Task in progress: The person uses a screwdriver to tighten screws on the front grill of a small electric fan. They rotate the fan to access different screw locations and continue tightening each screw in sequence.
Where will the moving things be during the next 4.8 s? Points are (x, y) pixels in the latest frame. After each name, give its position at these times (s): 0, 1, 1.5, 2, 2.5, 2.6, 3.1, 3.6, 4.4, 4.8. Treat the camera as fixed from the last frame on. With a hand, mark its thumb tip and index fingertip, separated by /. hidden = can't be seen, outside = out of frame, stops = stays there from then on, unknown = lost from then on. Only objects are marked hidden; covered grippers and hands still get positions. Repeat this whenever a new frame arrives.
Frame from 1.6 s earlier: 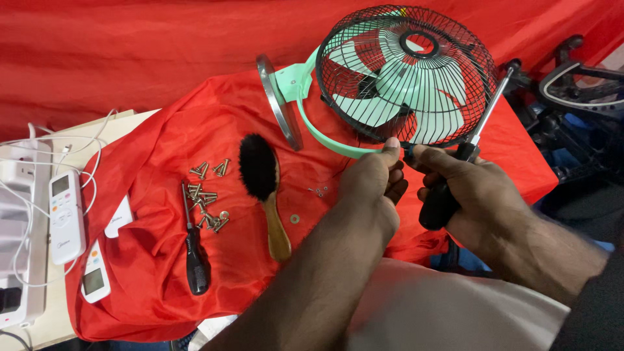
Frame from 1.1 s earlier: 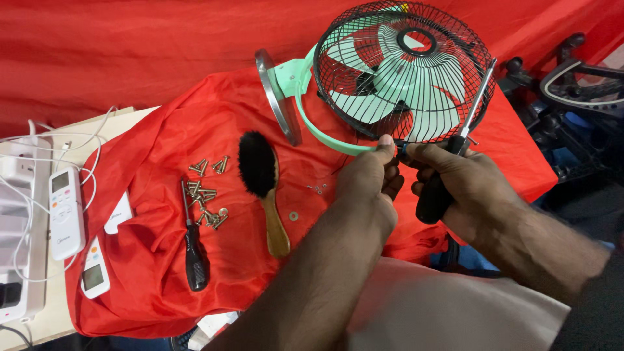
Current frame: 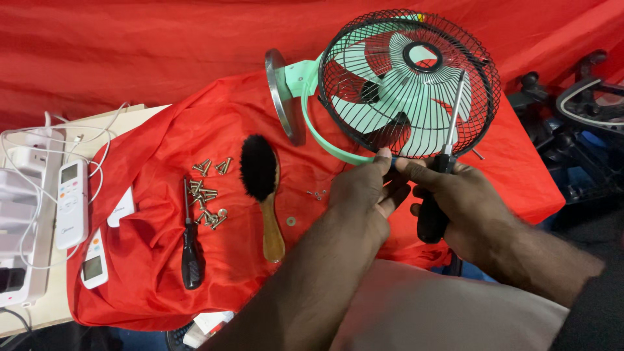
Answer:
small mint-green fan with black grill: (406, 86) (416, 88) (413, 93) (413, 96) stops
large screwdriver with black handle: (445, 162) (446, 172) (472, 198) (479, 198) (476, 194) (477, 195) (473, 199) (474, 199) (475, 189) (488, 189)
left hand: (382, 153)/(391, 156) (388, 152)/(394, 162) (381, 162)/(385, 171) (381, 163)/(385, 175) (382, 163)/(383, 176) (382, 163)/(385, 177) (382, 163)/(384, 177) (383, 163)/(386, 176) (383, 164)/(381, 171) (380, 166)/(380, 174)
right hand: (406, 163)/(405, 174) (419, 191)/(405, 170) (496, 227)/(476, 190) (503, 220)/(485, 194) (504, 215)/(485, 190) (503, 217)/(484, 189) (502, 221)/(485, 192) (500, 220)/(485, 193) (500, 207)/(497, 195) (511, 203)/(518, 183)

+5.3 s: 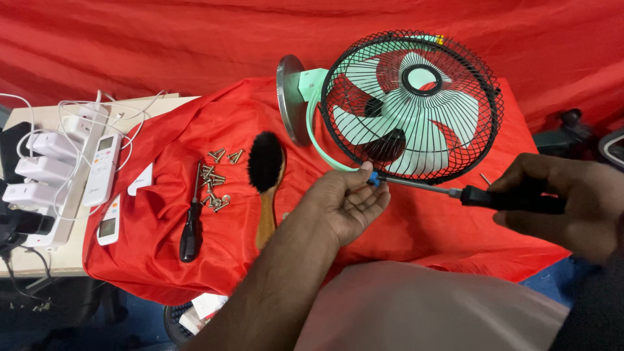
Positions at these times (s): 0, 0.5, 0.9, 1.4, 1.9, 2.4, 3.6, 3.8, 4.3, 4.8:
large screwdriver with black handle: (470, 196) (465, 205) (472, 208) (466, 202) (461, 202) (458, 194) (470, 208) (474, 210) (530, 153) (515, 160)
left hand: (368, 167)/(370, 172) (366, 167)/(368, 172) (367, 161)/(369, 168) (362, 163)/(362, 170) (361, 164)/(361, 172) (360, 165)/(362, 169) (361, 160)/(360, 167) (361, 160)/(361, 167) (377, 169)/(375, 172) (354, 172)/(360, 176)
right hand: (497, 213)/(494, 193) (491, 229)/(498, 205) (489, 228)/(483, 221) (486, 198)/(469, 211) (488, 204)/(485, 190) (482, 212)/(479, 190) (489, 212)/(485, 226) (487, 224)/(477, 225) (500, 160)/(505, 174) (499, 176)/(502, 168)

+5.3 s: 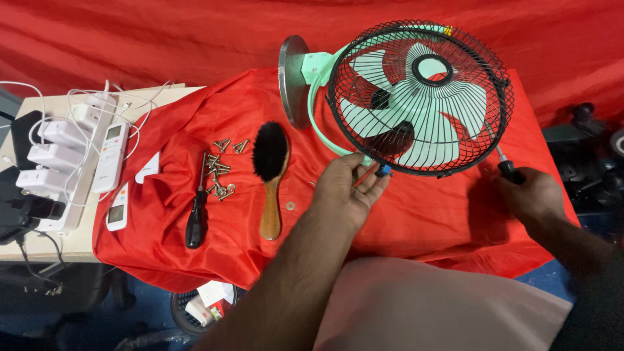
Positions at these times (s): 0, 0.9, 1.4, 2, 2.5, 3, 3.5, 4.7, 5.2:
small mint-green fan with black grill: (415, 98) (411, 94) (403, 92) (404, 89) (410, 99) stops
large screwdriver with black handle: (507, 169) (421, 105) (412, 93) (424, 79) (473, 145) (551, 158) (430, 195) (424, 181) (427, 181)
long silver screw: (463, 156) (404, 126) (394, 115) (402, 104) (438, 156) (508, 161) hidden hidden hidden
left hand: (362, 154)/(364, 159) (360, 157)/(365, 165) (370, 168)/(372, 168) (362, 165)/(372, 165) (372, 166)/(376, 166) (375, 155)/(374, 160) (377, 156)/(377, 162) (378, 169)/(377, 173) (388, 168)/(390, 177)
right hand: (494, 176)/(505, 188) (416, 130)/(411, 115) (404, 119)/(403, 115) (414, 107)/(409, 109) (451, 165)/(450, 163) (510, 174)/(520, 168) (421, 193)/(413, 200) (405, 174)/(399, 182) (404, 174)/(401, 185)

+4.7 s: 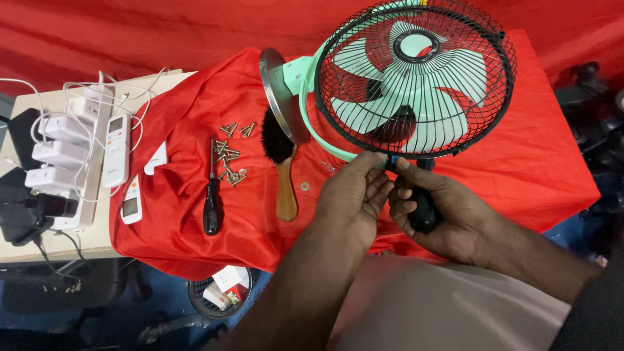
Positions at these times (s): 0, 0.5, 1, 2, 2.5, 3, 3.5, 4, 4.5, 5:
large screwdriver with black handle: (425, 168) (428, 167) (432, 179) (472, 132) (415, 135) (411, 134) (429, 136) (430, 142) (504, 180) (503, 188)
long silver screw: hidden hidden hidden (436, 166) (424, 165) (413, 164) (401, 163) (402, 158) (387, 163) (390, 167)
left hand: (377, 158)/(376, 162) (387, 156)/(390, 164) (388, 163)/(388, 169) (373, 159)/(379, 164) (383, 159)/(384, 162) (382, 163)/(387, 165) (384, 160)/(383, 164) (379, 155)/(379, 162) (355, 159)/(368, 160) (370, 159)/(367, 166)
right hand: (405, 162)/(399, 169) (404, 161)/(401, 173) (418, 180)/(410, 181) (443, 174)/(447, 161) (405, 174)/(404, 166) (396, 165)/(409, 168) (419, 168)/(419, 160) (422, 164)/(435, 171) (520, 201)/(515, 179) (524, 208)/(520, 190)

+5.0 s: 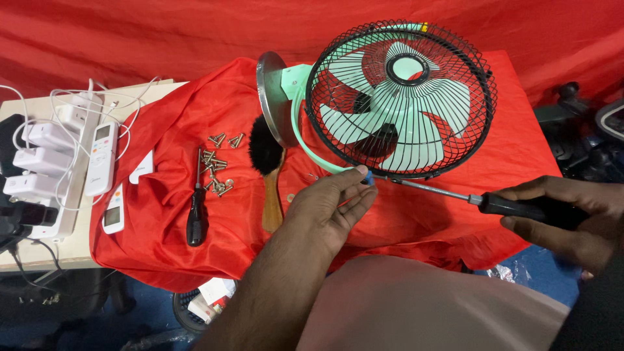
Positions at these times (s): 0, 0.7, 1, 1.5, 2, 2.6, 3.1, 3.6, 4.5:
large screwdriver with black handle: (489, 203) (487, 202) (488, 201) (490, 203) (487, 203) (481, 216) (487, 199) (482, 207) (476, 198)
right hand: (509, 223)/(505, 204) (503, 219)/(499, 199) (502, 218)/(500, 203) (507, 220)/(502, 202) (504, 221)/(503, 203) (497, 239)/(503, 211) (518, 214)/(511, 199) (515, 227)/(515, 215) (504, 201)/(493, 198)

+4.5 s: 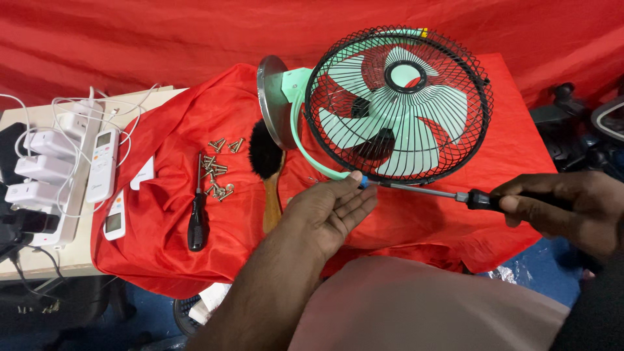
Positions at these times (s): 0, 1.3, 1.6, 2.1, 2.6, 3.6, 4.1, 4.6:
large screwdriver with black handle: (476, 199) (469, 207) (464, 206) (464, 210) (465, 206) (466, 209) (456, 212) (452, 204)
left hand: (357, 175)/(356, 182) (355, 177)/(355, 183) (349, 174)/(352, 181) (349, 175)/(352, 177) (347, 171)/(347, 179) (351, 170)/(353, 175) (344, 164)/(346, 171) (331, 162)/(339, 172)
right hand: (503, 201)/(493, 199) (498, 237)/(502, 211) (499, 212)/(498, 217) (493, 219)/(490, 213) (493, 222)/(490, 214) (488, 223)/(488, 217) (483, 233)/(475, 220) (478, 209)/(469, 197)

